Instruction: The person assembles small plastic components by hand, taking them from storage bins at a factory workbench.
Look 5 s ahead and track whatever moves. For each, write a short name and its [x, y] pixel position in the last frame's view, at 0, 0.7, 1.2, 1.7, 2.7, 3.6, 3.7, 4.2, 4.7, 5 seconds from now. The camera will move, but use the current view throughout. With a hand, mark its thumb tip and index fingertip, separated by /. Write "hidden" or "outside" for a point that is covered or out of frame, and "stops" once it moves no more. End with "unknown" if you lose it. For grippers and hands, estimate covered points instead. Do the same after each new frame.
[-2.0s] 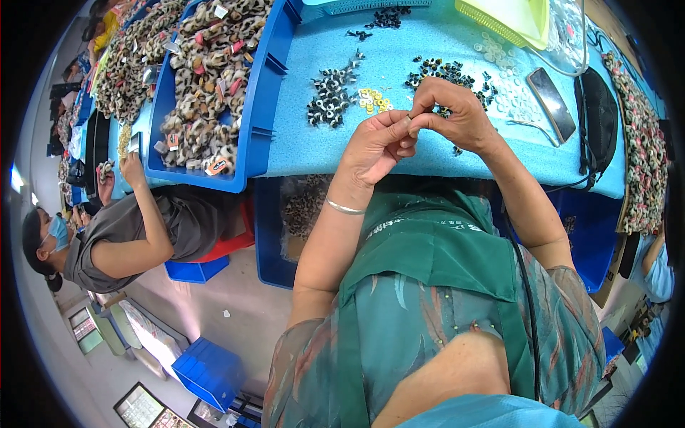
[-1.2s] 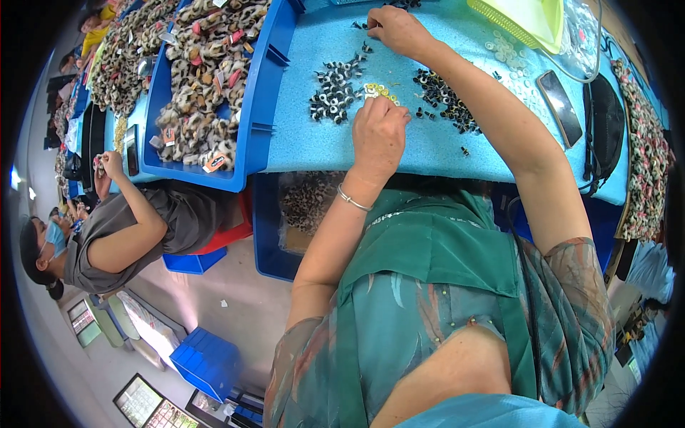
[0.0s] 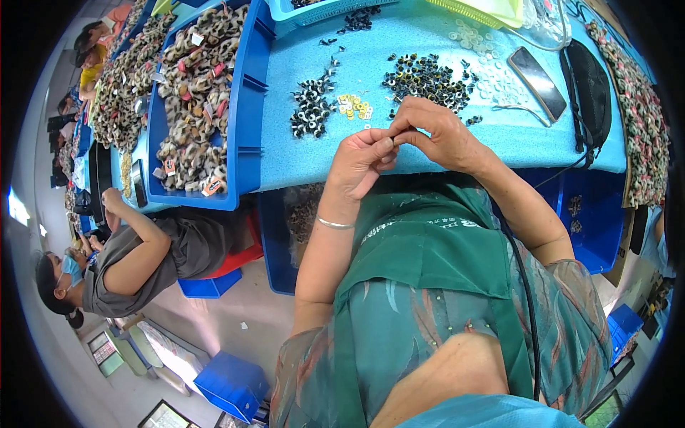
black plastic toy eye: hidden hidden [354, 56] [379, 104] [391, 84] hidden hidden hidden hidden hidden
black plastic toy eye: hidden hidden hidden hidden hidden [366, 70] [374, 87] [378, 120] stops
left hand: [389, 139]/[395, 137] [367, 130]/[364, 126] [370, 126]/[364, 126] [359, 109]/[363, 111] [381, 118]/[389, 122] [366, 120]/[361, 117] [365, 121]/[361, 119] [370, 118]/[367, 115] [372, 115]/[368, 111] [380, 116]/[377, 112]
right hand: [401, 140]/[397, 132] [344, 47]/[343, 42] [360, 54]/[356, 50] [387, 107]/[379, 104] [394, 82]/[399, 76] [371, 71]/[371, 66] [381, 86]/[382, 81] [387, 122]/[386, 118] [386, 118]/[379, 111] [387, 113]/[384, 109]

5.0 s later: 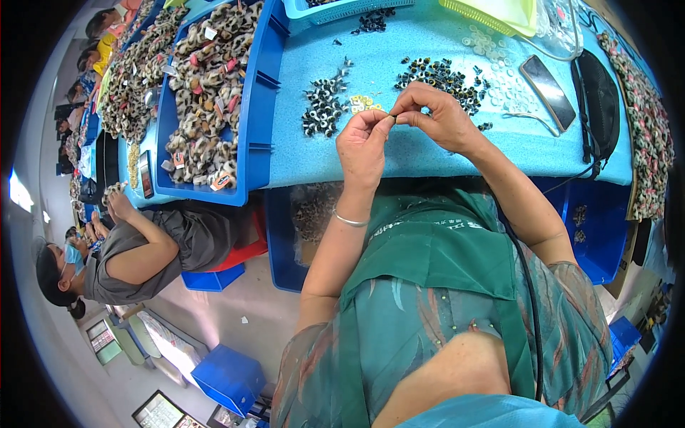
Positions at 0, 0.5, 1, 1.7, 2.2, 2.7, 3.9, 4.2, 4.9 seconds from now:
black plastic toy eye: [337, 43] [337, 43] [342, 48] [395, 122] [397, 125] [396, 102] hidden hidden hidden
black plastic toy eye: hidden hidden hidden hidden hidden hidden [380, 47] [390, 89] [396, 135]
yellow and white washer: hidden hidden hidden [387, 120] [393, 126] [396, 104] hidden hidden hidden
left hand: [391, 118]/[389, 113] [374, 119]/[371, 114] [380, 126]/[376, 122] [381, 118]/[382, 115] [387, 120]/[394, 122] [387, 113]/[387, 108] [382, 130]/[379, 124] [380, 125]/[379, 124] [392, 136]/[396, 134]
right hand: [399, 115]/[396, 111] [390, 65]/[391, 58] [343, 46]/[346, 41] [403, 122]/[400, 119] [406, 126]/[405, 119] [404, 107]/[404, 99] [386, 47]/[385, 42] [398, 88]/[396, 83] [405, 134]/[402, 127]

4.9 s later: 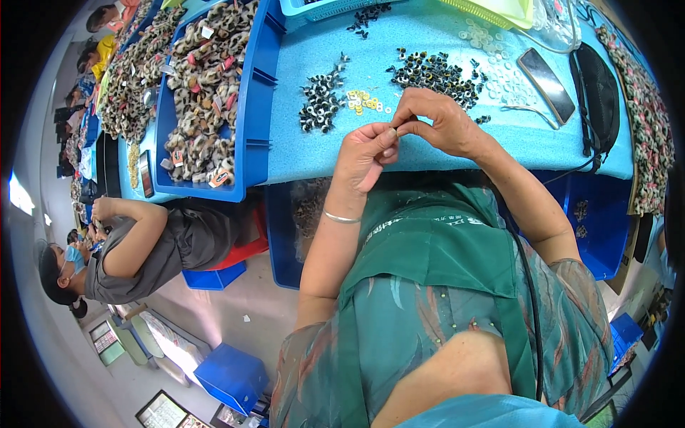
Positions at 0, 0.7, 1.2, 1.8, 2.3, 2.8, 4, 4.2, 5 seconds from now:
yellow and white washer: hidden hidden hidden hidden hidden hidden [374, 108] [383, 109] [396, 109]
left hand: [390, 130]/[394, 129] [391, 114]/[388, 112] [382, 114]/[374, 112] [390, 115]/[392, 112] [365, 119]/[362, 112] [375, 112]/[372, 111] [373, 108]/[372, 106] [380, 109]/[381, 106] [396, 109]/[394, 104]
right hand: [402, 128]/[399, 121] [390, 61]/[391, 57] [404, 113]/[406, 105] [399, 119]/[405, 110] [376, 45]/[382, 37] [363, 37]/[370, 32] [400, 111]/[396, 104] [396, 113]/[391, 104] [404, 108]/[405, 101]

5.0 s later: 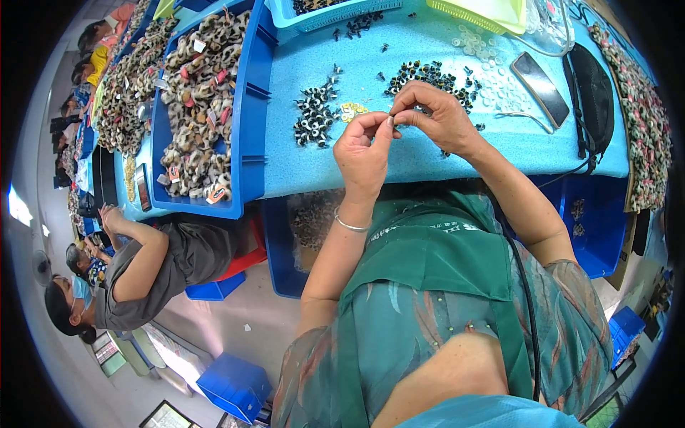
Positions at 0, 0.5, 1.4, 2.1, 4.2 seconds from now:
bunch of black plastic toy eyes: [362, 22] [362, 22] [366, 25] [373, 50] [361, 58]
left hand: [390, 121]/[389, 115] [423, 88]/[395, 54] [363, 40]/[348, 23] [366, 63]/[368, 45] [368, 125]/[367, 119]
right hand: [398, 119]/[399, 112] [406, 47]/[403, 38] [389, 23]/[379, 13] [382, 48]/[367, 40] [378, 129]/[379, 117]

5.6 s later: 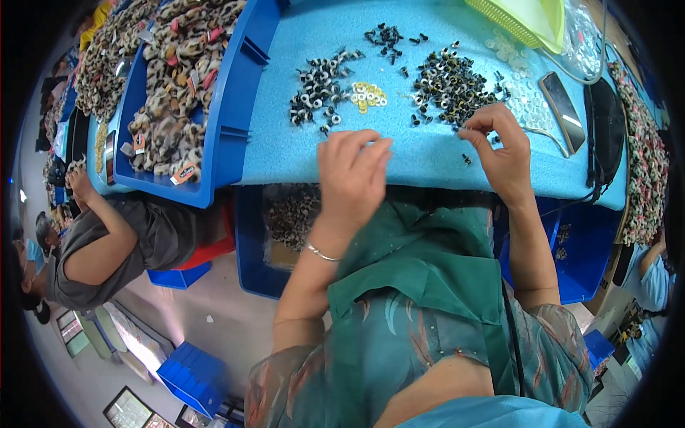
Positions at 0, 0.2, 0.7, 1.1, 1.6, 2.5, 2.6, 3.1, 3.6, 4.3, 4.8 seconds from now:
black plastic toy eye: [458, 128] [448, 87] hidden hidden hidden hidden hidden hidden hidden hidden hidden
black plastic toy eye: hidden hidden hidden [407, 77] [395, 98] [419, 103] [431, 106] hidden hidden hidden hidden
black plastic toy eye: hidden hidden hidden hidden hidden hidden hidden [412, 42] [396, 119] [407, 138] [419, 148]
yellow and white washer: hidden hidden hidden hidden hidden [373, 98] [365, 103] [370, 101] [388, 117] [405, 137] [417, 148]
left hand: [390, 157]/[394, 146] [339, 137]/[347, 128] [366, 90]/[367, 86] [362, 93]/[363, 91] [385, 100]/[384, 95] [375, 103]/[368, 91] [368, 111]/[360, 97] [368, 107]/[362, 98] [379, 111]/[379, 102] [398, 127]/[405, 126] [409, 138]/[415, 138]
right hand: [460, 141]/[467, 132] [458, 89]/[460, 83] [393, 51]/[395, 49] [414, 79]/[406, 70] [400, 104]/[401, 92] [426, 112]/[429, 100] [438, 111]/[439, 100] [419, 44]/[420, 37] [408, 128]/[410, 122] [419, 144]/[413, 131] [428, 155]/[424, 139]

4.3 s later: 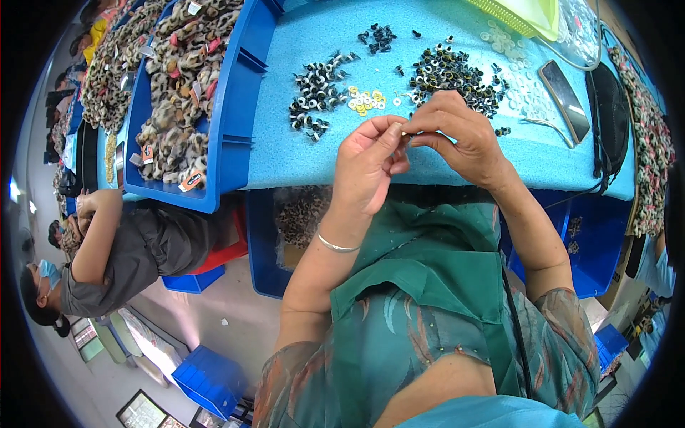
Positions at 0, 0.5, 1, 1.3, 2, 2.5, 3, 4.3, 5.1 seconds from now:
black plastic toy eye: [405, 135] [418, 145] [421, 140] [431, 141] [438, 129] hidden hidden hidden hidden
black plastic toy eye: [416, 33] [416, 33] [416, 33] [416, 33] [416, 33] [414, 35] [427, 96] [436, 124] [433, 129]
yellow and white washer: [402, 134] [416, 145] [425, 142] [430, 141] hidden hidden hidden hidden hidden
left hand: [396, 125]/[402, 123] [408, 135]/[414, 135] [418, 140]/[418, 137] [424, 144]/[422, 139] [427, 134]/[426, 132] [397, 107]/[395, 103] [384, 99]/[379, 94] [402, 108]/[400, 107] [426, 129]/[423, 126]
right hand: [418, 141]/[409, 128] [428, 151]/[422, 136] [427, 149]/[430, 136] [433, 149]/[438, 134] [443, 129]/[447, 121] [419, 38]/[416, 32] [436, 101]/[434, 92] [440, 129]/[440, 120] [438, 138]/[433, 124]

